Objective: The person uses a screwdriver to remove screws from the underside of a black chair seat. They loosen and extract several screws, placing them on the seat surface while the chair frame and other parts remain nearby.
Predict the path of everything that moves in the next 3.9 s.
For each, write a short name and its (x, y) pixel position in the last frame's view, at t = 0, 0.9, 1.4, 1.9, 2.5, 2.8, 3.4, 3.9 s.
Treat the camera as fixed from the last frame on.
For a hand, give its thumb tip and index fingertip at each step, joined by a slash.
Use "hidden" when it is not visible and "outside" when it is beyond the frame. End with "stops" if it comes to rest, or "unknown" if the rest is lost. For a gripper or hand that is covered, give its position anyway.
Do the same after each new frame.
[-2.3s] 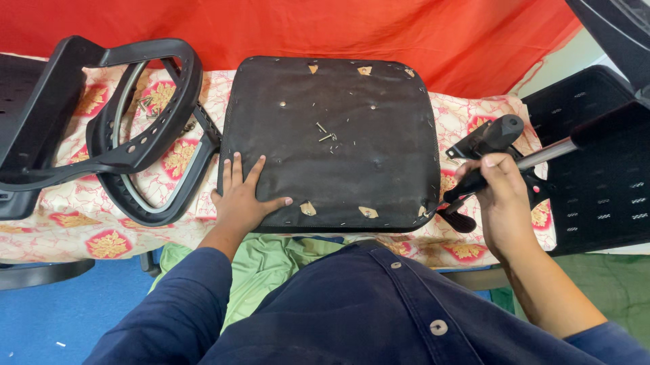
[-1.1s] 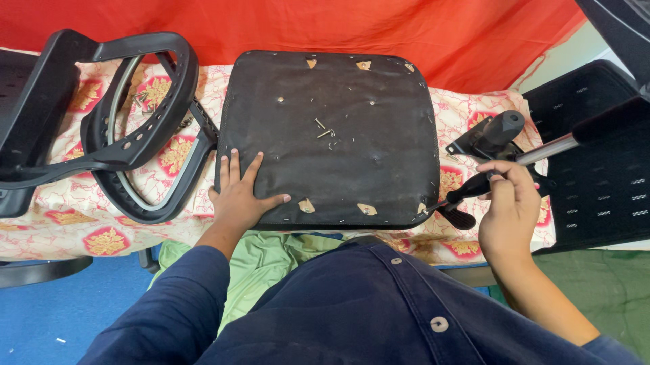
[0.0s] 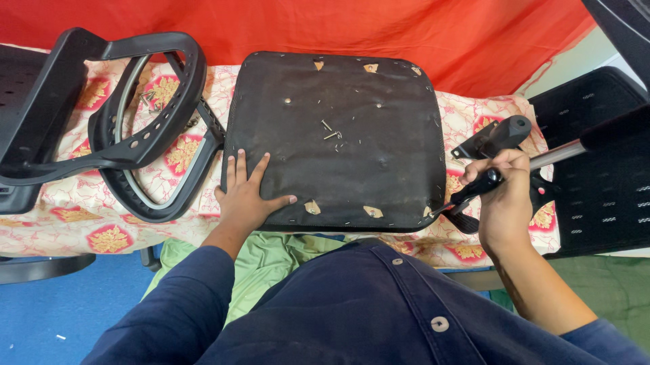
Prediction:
black-handled screwdriver: (472, 190) (477, 187) (474, 178) (484, 184) (485, 183) (481, 184) (482, 186) (482, 180)
right hand: (504, 166)/(496, 161) (512, 160)/(497, 160) (497, 154)/(496, 152) (520, 163)/(505, 154) (515, 170)/(507, 156) (511, 169)/(499, 162) (516, 167)/(499, 164) (514, 157)/(497, 159)

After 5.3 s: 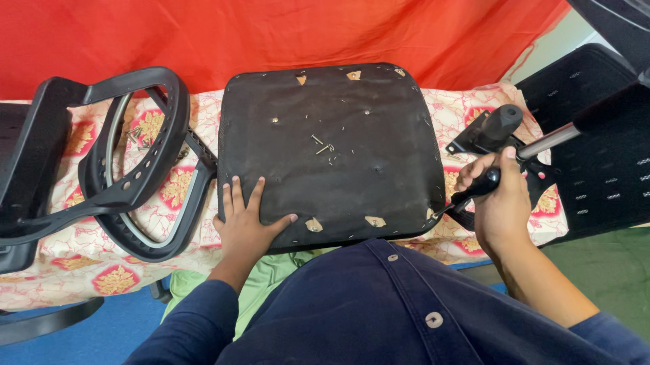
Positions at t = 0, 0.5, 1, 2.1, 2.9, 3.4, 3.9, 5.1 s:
black-handled screwdriver: (473, 190) (461, 189) (454, 195) (473, 186) (481, 189) (472, 194) stops
right hand: (513, 149)/(480, 173) (474, 160)/(468, 167) (463, 182)/(461, 177) (508, 164)/(487, 165) (519, 165)/(510, 165) (495, 174)/(488, 173) (471, 189)/(488, 187) (468, 202)/(491, 187)

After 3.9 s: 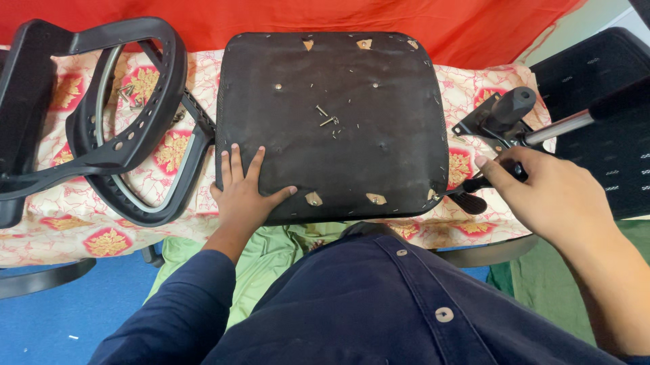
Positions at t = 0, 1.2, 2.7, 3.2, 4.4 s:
right hand: (485, 170)/(502, 169) (480, 183)/(505, 169) (488, 178)/(508, 169) (494, 158)/(500, 162) (510, 159)/(519, 154)

